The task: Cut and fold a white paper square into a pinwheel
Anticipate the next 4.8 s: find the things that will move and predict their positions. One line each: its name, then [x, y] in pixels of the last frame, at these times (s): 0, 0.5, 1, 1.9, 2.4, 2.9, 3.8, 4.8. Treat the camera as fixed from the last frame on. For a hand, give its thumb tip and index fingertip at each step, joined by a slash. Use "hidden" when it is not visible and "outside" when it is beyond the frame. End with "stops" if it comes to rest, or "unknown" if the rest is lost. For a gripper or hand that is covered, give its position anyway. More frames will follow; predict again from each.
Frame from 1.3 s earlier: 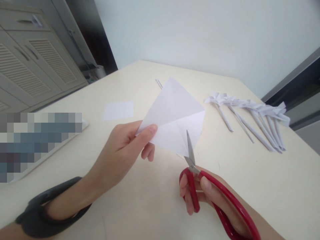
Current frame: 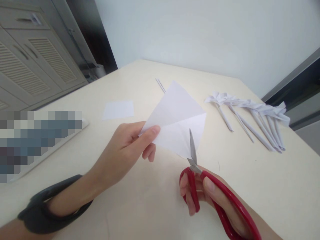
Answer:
creased white paper square: [178, 119] [177, 120] [178, 119] [180, 124] [181, 124] [183, 127] [185, 130] [187, 131]
left hand: [159, 130]/[147, 155] [159, 130]/[147, 155] [160, 130]/[148, 155] [162, 133]/[149, 159] [162, 135]/[149, 161] [164, 137]/[151, 162] [166, 140]/[154, 167] [167, 142]/[156, 169]
right hand: [189, 187]/[178, 178] [197, 174]/[184, 191] [197, 176]/[188, 198] [195, 176]/[186, 193] [193, 178]/[189, 198] [194, 179]/[188, 198] [193, 177]/[185, 195] [194, 176]/[185, 195]

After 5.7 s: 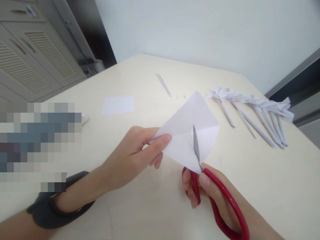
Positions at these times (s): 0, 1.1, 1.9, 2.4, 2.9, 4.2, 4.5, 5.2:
creased white paper square: [191, 129] [192, 132] [195, 136] [194, 136] [194, 137] [169, 99] [183, 153] [201, 146]
red-handled scissors: [202, 169] [203, 170] [204, 170] [203, 170] [204, 170] [199, 173] [224, 149] [236, 149]
left hand: [170, 136]/[157, 166] [172, 140]/[158, 168] [174, 144]/[161, 171] [174, 143]/[160, 170] [175, 144]/[160, 171] [148, 112]/[132, 136] [163, 140]/[155, 154] [189, 176]/[190, 150]
right hand: [197, 172]/[188, 190] [196, 172]/[190, 191] [197, 171]/[190, 190] [197, 173]/[191, 191] [197, 173]/[189, 193] [200, 186]/[184, 191] [220, 149]/[209, 173] [206, 161]/[210, 164]

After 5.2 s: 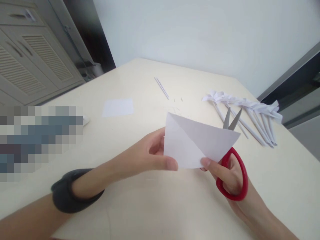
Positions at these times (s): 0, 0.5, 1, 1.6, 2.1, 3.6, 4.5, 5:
creased white paper square: [195, 143] [185, 141] [182, 143] [185, 141] [175, 121] [162, 114] [172, 121] [173, 120]
red-handled scissors: [226, 145] [225, 143] [220, 145] [226, 144] [212, 148] [194, 169] stops
left hand: [184, 166]/[186, 146] [183, 158]/[174, 165] [179, 161]/[170, 165] [183, 155]/[168, 171] [172, 142]/[154, 159] [162, 132]/[145, 156] [173, 140]/[158, 165] [174, 142]/[158, 167]
right hand: [201, 157]/[204, 160] [202, 156]/[206, 154] [199, 157]/[205, 160] [203, 154]/[207, 158] [202, 157]/[196, 159] [198, 178]/[190, 197] [199, 180]/[188, 201] [184, 195]/[173, 182]

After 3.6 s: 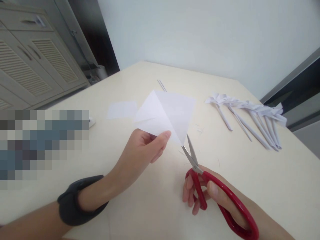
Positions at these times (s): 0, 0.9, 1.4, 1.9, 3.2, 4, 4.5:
creased white paper square: [167, 117] [177, 124] stops
left hand: [167, 134]/[151, 158] [178, 143]/[163, 167] [178, 144]/[163, 169] [178, 144]/[164, 169] [178, 144]/[162, 169] stops
right hand: [203, 181]/[195, 199] [205, 182]/[193, 203] [189, 198]/[177, 184] unknown

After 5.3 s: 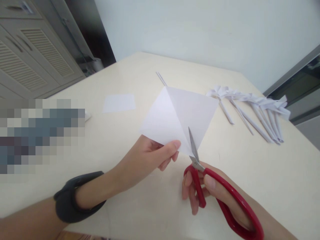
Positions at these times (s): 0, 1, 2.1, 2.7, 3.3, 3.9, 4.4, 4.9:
creased white paper square: [179, 120] [182, 121] [182, 123] [184, 123] [185, 125] [186, 127] [189, 130] [188, 132]
left hand: [178, 144]/[169, 164] [180, 145]/[166, 168] [181, 148]/[168, 170] [182, 149]/[168, 171] [182, 151]/[168, 171] [182, 153]/[168, 172] [185, 154]/[163, 178] [184, 156]/[162, 177]
right hand: [201, 172]/[189, 195] [199, 173]/[185, 187] [196, 173]/[187, 195] [195, 173]/[186, 194] [196, 173]/[188, 196] [197, 172]/[179, 185] [196, 173]/[183, 191] [195, 174]/[180, 193]

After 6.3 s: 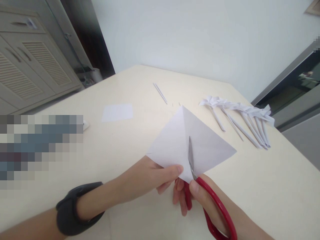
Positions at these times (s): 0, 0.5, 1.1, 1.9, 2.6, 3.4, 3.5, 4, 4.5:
creased white paper square: [186, 144] [187, 146] [188, 147] [188, 149] [188, 150] [142, 116] [142, 113] [183, 154] [184, 153]
red-handled scissors: [195, 178] [195, 178] [195, 178] [196, 178] [196, 179] [193, 180] [196, 174] [224, 148] [222, 150]
left hand: [181, 167]/[158, 188] [181, 168]/[159, 191] [182, 171]/[160, 192] [186, 172]/[162, 194] [186, 175]/[161, 197] [150, 135]/[131, 149] [148, 135]/[132, 145] [173, 176]/[181, 186] [175, 155]/[177, 168]
right hand: [187, 179]/[170, 189] [188, 179]/[174, 197] [188, 180]/[175, 199] [190, 179]/[180, 212] [191, 180]/[172, 208] [191, 186]/[183, 207] [196, 177]/[187, 198] [211, 153]/[208, 160] [202, 158]/[200, 151]

